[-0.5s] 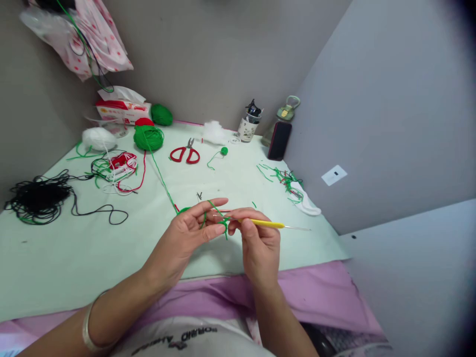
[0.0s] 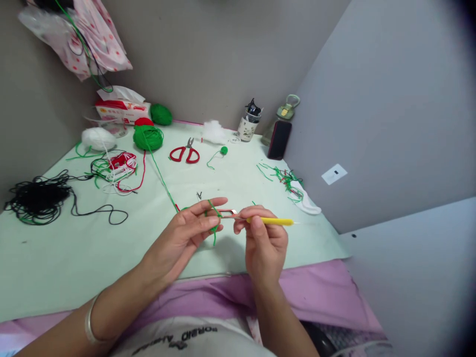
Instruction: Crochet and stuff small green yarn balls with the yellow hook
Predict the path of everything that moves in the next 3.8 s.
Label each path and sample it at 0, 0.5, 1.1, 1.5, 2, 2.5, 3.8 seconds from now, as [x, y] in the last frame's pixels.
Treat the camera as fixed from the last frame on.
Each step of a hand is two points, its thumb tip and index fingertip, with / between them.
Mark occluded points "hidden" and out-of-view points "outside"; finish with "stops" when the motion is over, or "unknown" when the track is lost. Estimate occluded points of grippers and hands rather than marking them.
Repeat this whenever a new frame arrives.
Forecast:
yellow-handled crochet hook: [271, 221] [268, 217] [274, 247] [250, 277] [266, 234] [271, 226] [277, 222]
right hand: [249, 218]/[237, 218] [254, 214]/[240, 220] [243, 234]/[229, 235] [228, 239]/[214, 230] [240, 225]/[229, 223] [246, 221]/[235, 220] [257, 221]/[243, 222]

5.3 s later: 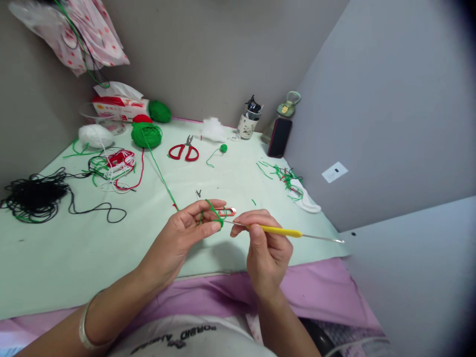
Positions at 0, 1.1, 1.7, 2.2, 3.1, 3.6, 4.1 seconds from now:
yellow-handled crochet hook: [279, 231] [276, 230] [273, 234] [275, 229] [274, 228] [272, 233] [272, 223]
left hand: [225, 219]/[226, 205] [224, 222]/[222, 197] [227, 220]/[227, 205] [224, 218]/[223, 212] [224, 221]/[218, 221] [227, 223]/[225, 206] [222, 213]/[223, 197]

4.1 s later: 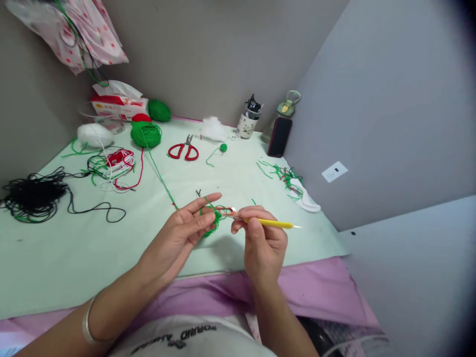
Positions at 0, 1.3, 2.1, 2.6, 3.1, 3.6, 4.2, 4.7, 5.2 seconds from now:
yellow-handled crochet hook: [271, 223] [261, 227] [265, 256] [265, 227] [265, 220] [268, 215] [274, 249] [274, 226] [265, 232]
left hand: [221, 213]/[222, 196] [227, 225]/[225, 202] [225, 223]/[222, 199] [229, 221]/[227, 198] [225, 215]/[225, 203] [223, 217]/[226, 203] [221, 219]/[219, 195] [222, 214]/[223, 198] [224, 215]/[229, 204]
right hand: [246, 219]/[236, 217] [234, 223]/[228, 219] [233, 236]/[222, 228] [240, 218]/[230, 216] [243, 214]/[232, 216] [251, 214]/[238, 217] [244, 234]/[230, 227] [247, 220]/[236, 218] [239, 222]/[229, 218]

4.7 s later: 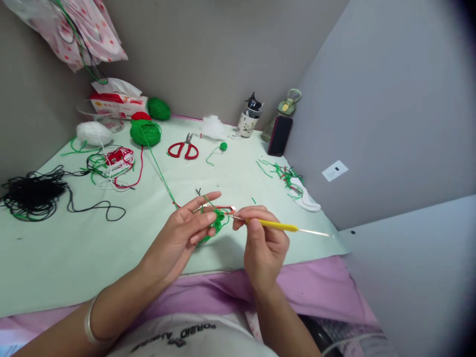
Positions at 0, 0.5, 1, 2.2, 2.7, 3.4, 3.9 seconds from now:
yellow-handled crochet hook: [274, 225] [265, 231] [266, 215] [265, 227] [261, 222] [238, 266] [265, 227]
right hand: [247, 219]/[235, 217] [239, 221]/[229, 216] [247, 213]/[236, 214] [235, 219]/[224, 217] [240, 214]/[229, 215] [227, 233]/[214, 225] [234, 221]/[224, 217]

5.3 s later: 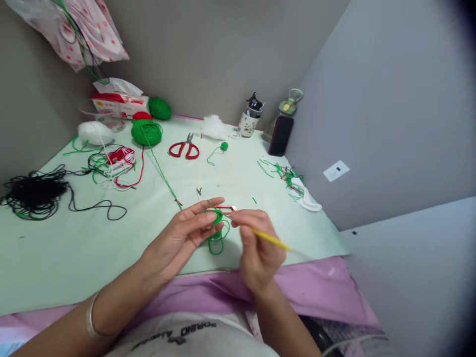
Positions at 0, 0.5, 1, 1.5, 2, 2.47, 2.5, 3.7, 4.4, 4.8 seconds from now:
yellow-handled crochet hook: [269, 239] [246, 252] [268, 216] [267, 215] [268, 223] [269, 214] [270, 215] [279, 221] [274, 224] [277, 240]
right hand: [238, 224]/[225, 218] [232, 223]/[221, 216] [244, 212]/[231, 211] [248, 211]/[235, 214] [241, 216]/[231, 215] [252, 213]/[238, 216] [251, 214]/[238, 216] [248, 215]/[237, 211] [249, 220]/[234, 217] [246, 230]/[233, 225]

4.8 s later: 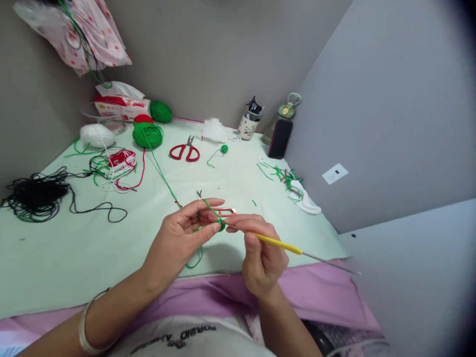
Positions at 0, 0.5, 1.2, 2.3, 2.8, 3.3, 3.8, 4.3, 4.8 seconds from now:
yellow-handled crochet hook: [277, 244] [261, 270] [260, 257] [273, 223] [269, 216] [280, 241] [243, 266] [252, 252] [263, 228]
right hand: [248, 234]/[235, 229] [232, 241]/[220, 233] [232, 233]/[218, 229] [247, 220]/[238, 218] [253, 215]/[238, 217] [249, 233]/[236, 228] [231, 232]/[219, 225] [231, 228]/[220, 219] [241, 220]/[230, 219]

